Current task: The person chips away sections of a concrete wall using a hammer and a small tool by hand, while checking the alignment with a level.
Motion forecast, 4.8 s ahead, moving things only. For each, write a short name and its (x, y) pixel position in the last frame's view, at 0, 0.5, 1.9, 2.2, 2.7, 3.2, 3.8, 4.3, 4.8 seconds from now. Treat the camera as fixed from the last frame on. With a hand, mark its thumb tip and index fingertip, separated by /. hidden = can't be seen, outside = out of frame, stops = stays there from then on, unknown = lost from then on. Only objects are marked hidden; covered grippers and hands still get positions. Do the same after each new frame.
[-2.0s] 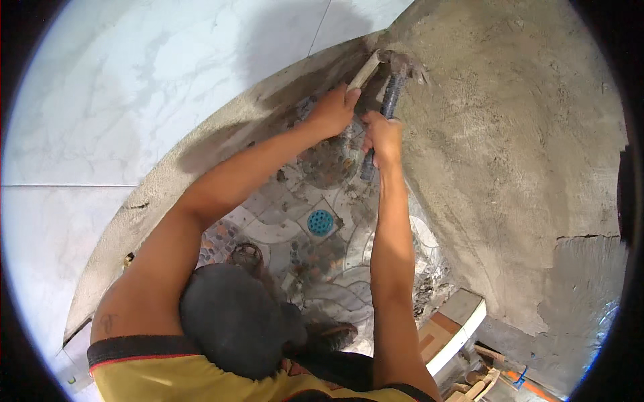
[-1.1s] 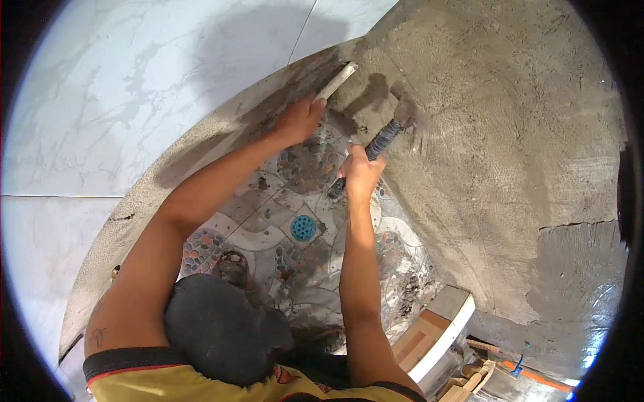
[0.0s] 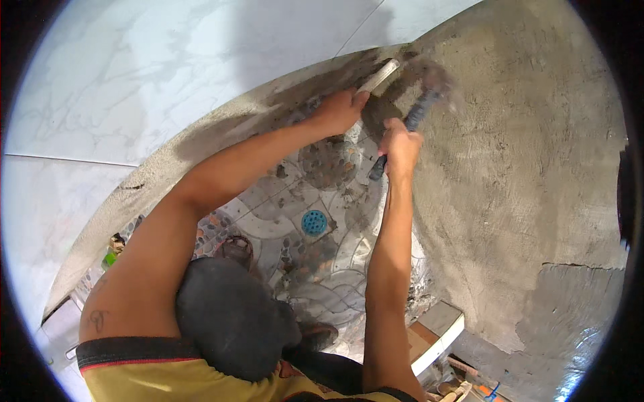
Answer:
claw hammer with black handle: (415, 116) (423, 131) (403, 113) (398, 112) (356, 197) (377, 190) (363, 169) (357, 119) (351, 88)
small pale stick-shaped chipping tool: (371, 83) (374, 88) (380, 80) (365, 78) (335, 97) (320, 98) (336, 68) (331, 68) (332, 34)
left hand: (370, 90)/(359, 98) (370, 98)/(359, 99) (371, 88)/(358, 99) (360, 89)/(350, 97) (325, 100)/(316, 112) (319, 94)/(300, 114) (329, 80)/(322, 92) (315, 83)/(313, 91) (317, 85)/(317, 91)
right hand: (394, 118)/(391, 129) (394, 128)/(391, 139) (381, 117)/(378, 124) (380, 125)/(377, 141) (332, 202)/(329, 212) (358, 191)/(347, 212) (364, 174)/(346, 182) (358, 124)/(345, 131) (364, 119)/(350, 123)

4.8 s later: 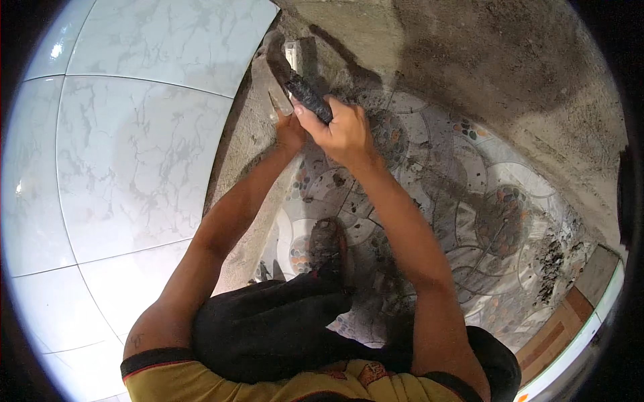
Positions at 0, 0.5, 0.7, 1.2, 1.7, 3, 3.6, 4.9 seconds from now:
claw hammer with black handle: (308, 97) (356, 114) (380, 105) (358, 85) (365, 52) (408, 116) (351, 45) (394, 118)
small pale stick-shaped chipping tool: (293, 64) (335, 86) (334, 80) (330, 80) (317, 73) (333, 71) (312, 58) (318, 78)
left hand: (323, 103)/(333, 105) (328, 101)/(329, 105) (338, 95)/(338, 106) (331, 90)/(333, 102) (320, 86)/(328, 100) (337, 88)/(342, 99) (309, 64)/(320, 87) (316, 86)/(326, 106)
right hand: (333, 109)/(350, 115) (335, 124)/(347, 133) (363, 120)/(369, 138) (343, 91)/(352, 99) (361, 65)/(381, 97) (405, 109)/(400, 145) (351, 56)/(365, 80) (394, 114)/(392, 146)

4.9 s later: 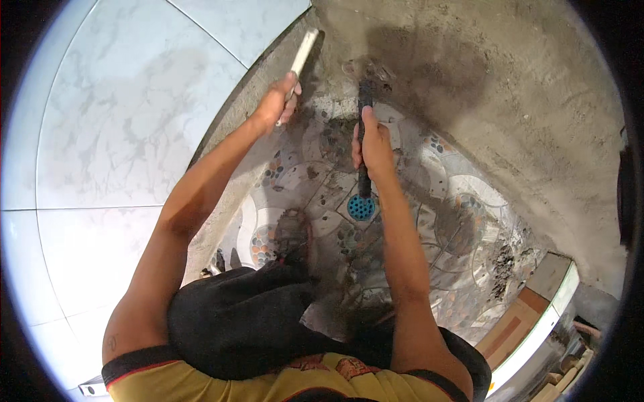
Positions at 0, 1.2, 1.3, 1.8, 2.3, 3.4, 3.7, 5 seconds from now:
claw hammer with black handle: (365, 111) (316, 66) (306, 67) (328, 66) (395, 120) (371, 74) (376, 84) (379, 105)
small pale stick-shaped chipping tool: (298, 66) (305, 57) (306, 53) (301, 64) (328, 76) (333, 65) (335, 65) (338, 96)
left hand: (295, 72)/(299, 93) (295, 73)/(301, 86) (295, 72)/(301, 85) (299, 75)/(300, 89) (338, 92)/(334, 104) (328, 81)/(333, 90) (332, 75)/(340, 89) (330, 109)/(334, 114)
right hand: (367, 107)/(359, 136) (311, 75)/(321, 88) (309, 78)/(319, 90) (325, 74)/(331, 95) (366, 121)/(370, 139) (346, 83)/(350, 95) (348, 92)/(354, 102) (364, 126)/(369, 136)

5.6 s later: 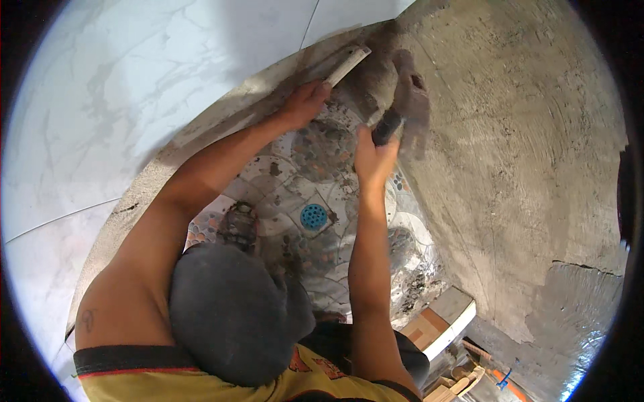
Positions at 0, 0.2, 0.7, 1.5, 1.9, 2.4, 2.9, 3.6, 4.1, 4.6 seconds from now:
claw hammer with black handle: (387, 125) (376, 102) (373, 97) (400, 124) (377, 130) (402, 125) (384, 91) (386, 153) (375, 137) (357, 105)
small pale stick-shaped chipping tool: (341, 71) (335, 71) (338, 70) (326, 64) (325, 66) (345, 69) (337, 67) (338, 104) (334, 68) (345, 66)
left hand: (326, 83)/(322, 97) (325, 83)/(319, 100) (324, 81)/(320, 101) (320, 64)/(319, 87) (312, 76)/(309, 91) (331, 80)/(322, 99) (328, 75)/(322, 96) (324, 116)/(315, 113) (324, 86)/(317, 91) (315, 86)/(305, 102)
right hand: (365, 122)/(365, 129) (362, 110)/(367, 111) (363, 110)/(366, 117) (377, 131)/(374, 147) (357, 135)/(356, 144) (374, 103)/(374, 110) (373, 102)/(374, 115) (359, 160)/(357, 169) (354, 144)/(355, 153) (348, 116)/(360, 111)

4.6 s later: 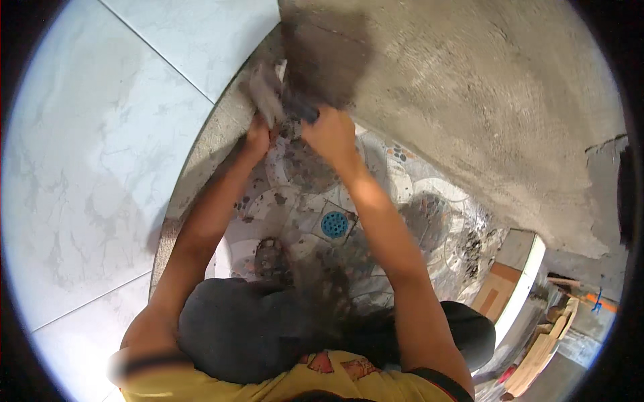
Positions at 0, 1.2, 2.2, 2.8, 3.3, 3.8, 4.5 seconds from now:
claw hammer with black handle: (298, 107) (328, 78) (337, 146) (302, 106) (328, 114) (331, 100) (306, 96)
small pale stick-shaped chipping tool: (279, 76) (267, 84) (265, 105) (262, 99) (269, 92) (272, 91) (266, 93)
left hand: (265, 109)/(266, 128) (260, 97)/(269, 116) (265, 124)/(262, 136) (262, 106)/(261, 123) stops
right hand: (294, 121)/(305, 110) (307, 97)/(316, 105) (315, 162)/(320, 172) (291, 121)/(298, 128) (309, 131)/(316, 143) (300, 111)/(304, 124) (303, 114)/(307, 120)

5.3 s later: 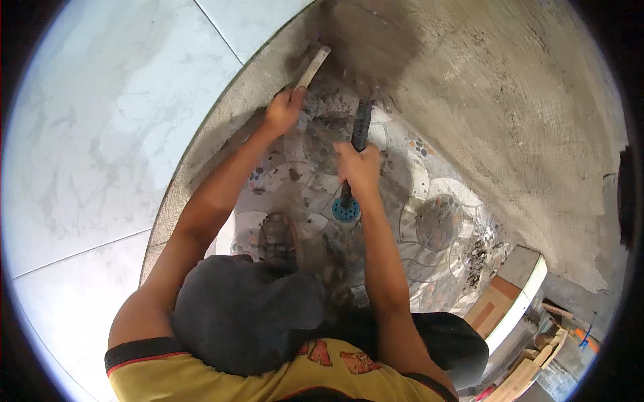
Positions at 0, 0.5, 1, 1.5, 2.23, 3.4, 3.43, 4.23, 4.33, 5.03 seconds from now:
claw hammer with black handle: (360, 129) (364, 97) (343, 83) (342, 73) (364, 115) (358, 95) (361, 97) (377, 94) (352, 90) (345, 74)
left hand: (303, 87)/(299, 99) (305, 85)/(302, 104) (295, 79)/(295, 98) (293, 75)/(294, 95) (304, 79)/(297, 90) (306, 85)/(306, 106) (310, 86)/(308, 107) (307, 84)/(305, 103) (307, 84)/(306, 104) (298, 79)/(299, 99)
right hand: (337, 142)/(344, 153) (341, 102)/(346, 108) (344, 89)/(351, 92) (345, 92)/(354, 97) (345, 126)/(348, 135) (347, 106)/(352, 116) (350, 110)/(355, 121) (347, 94)/(351, 100) (349, 101)/(354, 107) (345, 92)/(352, 89)

